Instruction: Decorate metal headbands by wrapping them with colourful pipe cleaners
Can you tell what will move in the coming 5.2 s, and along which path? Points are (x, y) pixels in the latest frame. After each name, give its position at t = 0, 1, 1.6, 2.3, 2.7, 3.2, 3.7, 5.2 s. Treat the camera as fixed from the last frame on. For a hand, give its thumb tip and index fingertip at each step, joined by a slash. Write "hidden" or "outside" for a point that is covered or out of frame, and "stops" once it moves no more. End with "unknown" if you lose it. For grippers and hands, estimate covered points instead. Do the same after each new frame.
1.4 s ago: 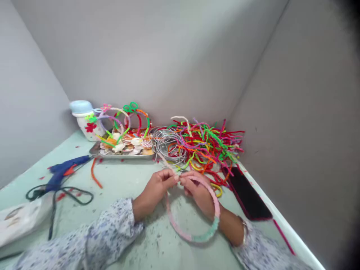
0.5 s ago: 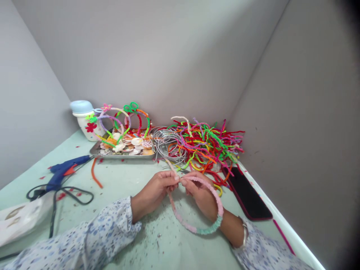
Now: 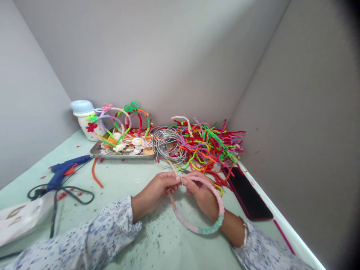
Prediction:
pale pink pipe cleaner: (174, 170) (176, 173) (179, 177) stops
left hand: (182, 180)/(181, 184) (176, 173)/(176, 178) (181, 179)/(184, 177) (180, 178)/(183, 178) (178, 177)/(181, 177) (179, 176)/(181, 177) (179, 177)/(181, 178) (179, 178)/(181, 184)
right hand: (183, 179)/(184, 181) (189, 173)/(188, 179) (188, 173)/(187, 183) (189, 173)/(184, 179) (194, 171)/(183, 176) (194, 172)/(184, 177) (194, 171)/(185, 178) (185, 174)/(183, 182)

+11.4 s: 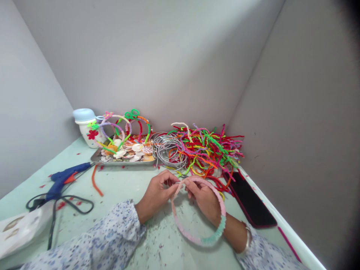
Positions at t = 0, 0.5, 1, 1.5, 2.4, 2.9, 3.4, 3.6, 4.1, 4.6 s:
pale pink pipe cleaner: (178, 190) (176, 189) (175, 188) (174, 186) (172, 181) (166, 178) (159, 188) (159, 188) (160, 169) (162, 166)
left hand: (181, 184)/(179, 186) (183, 184)/(179, 188) (183, 184)/(178, 188) (181, 182)/(177, 188) (181, 180)/(176, 189) (171, 170)/(176, 172) (181, 183)/(182, 189) (181, 183)/(181, 191) (180, 184)/(178, 190) (179, 182)/(179, 189)

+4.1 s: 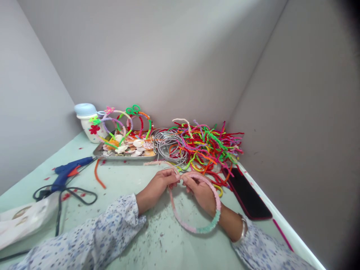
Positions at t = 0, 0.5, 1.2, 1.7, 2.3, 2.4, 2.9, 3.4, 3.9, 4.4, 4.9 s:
pale pink pipe cleaner: (161, 163) (163, 161) (167, 161) (168, 161) (171, 163) (170, 163) (173, 157) (171, 166) (178, 173) (180, 176) (180, 177)
left hand: (181, 177)/(179, 183) (180, 175)/(179, 182) (179, 178)/(179, 183) (178, 178)/(178, 183) (178, 178)/(177, 183) (178, 176)/(177, 183) (181, 175)/(182, 173) (179, 175)/(181, 177) (180, 176)/(182, 179) (180, 175)/(181, 179) (180, 176)/(179, 184)

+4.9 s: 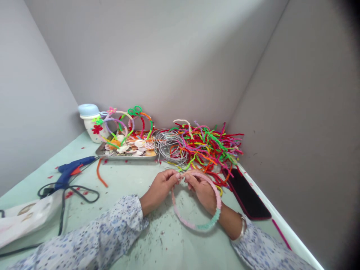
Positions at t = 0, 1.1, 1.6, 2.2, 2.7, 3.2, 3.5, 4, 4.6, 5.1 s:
pink and mint wrapped headband: (196, 201) (195, 202) (195, 202) (192, 196) (193, 184) (189, 179) (189, 178) (188, 175) (185, 170) (184, 169)
pale pink pipe cleaner: (181, 176) (181, 177) (181, 177) (180, 171) (182, 173) (180, 174) (181, 174) (171, 157) stops
left hand: (181, 175)/(180, 183) (182, 174)/(179, 184) (182, 174)/(179, 185) (179, 169)/(176, 178) (187, 176)/(188, 176) (187, 177)/(187, 177) (187, 178)/(185, 181) (186, 178)/(184, 181) (186, 177)/(184, 179) (187, 177)/(185, 178)
right hand: (186, 174)/(183, 178) (186, 176)/(182, 178) (186, 177)/(182, 178) (195, 165)/(187, 176) (192, 176)/(191, 182) (192, 178)/(187, 179) (192, 180)/(187, 180) (192, 180)/(185, 179) stops

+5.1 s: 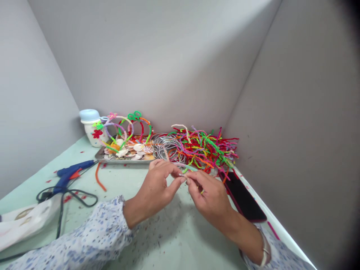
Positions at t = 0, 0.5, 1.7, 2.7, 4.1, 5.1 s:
pink and mint wrapped headband: (181, 171) (179, 170) (185, 174) (189, 172) (190, 189) (187, 189)
pale pink pipe cleaner: (168, 159) (180, 170) (182, 181) (182, 184) (166, 201) (167, 205)
left hand: (183, 178)/(182, 179) (171, 170)/(178, 169) (181, 182)/(177, 189) (181, 184)/(176, 191) (180, 177)/(183, 175) (181, 178)/(183, 179)
right hand: (191, 181)/(183, 178) (192, 175)/(187, 174) (188, 184)/(181, 184) (188, 186)/(181, 186) (189, 178)/(183, 180) (186, 180)/(182, 185)

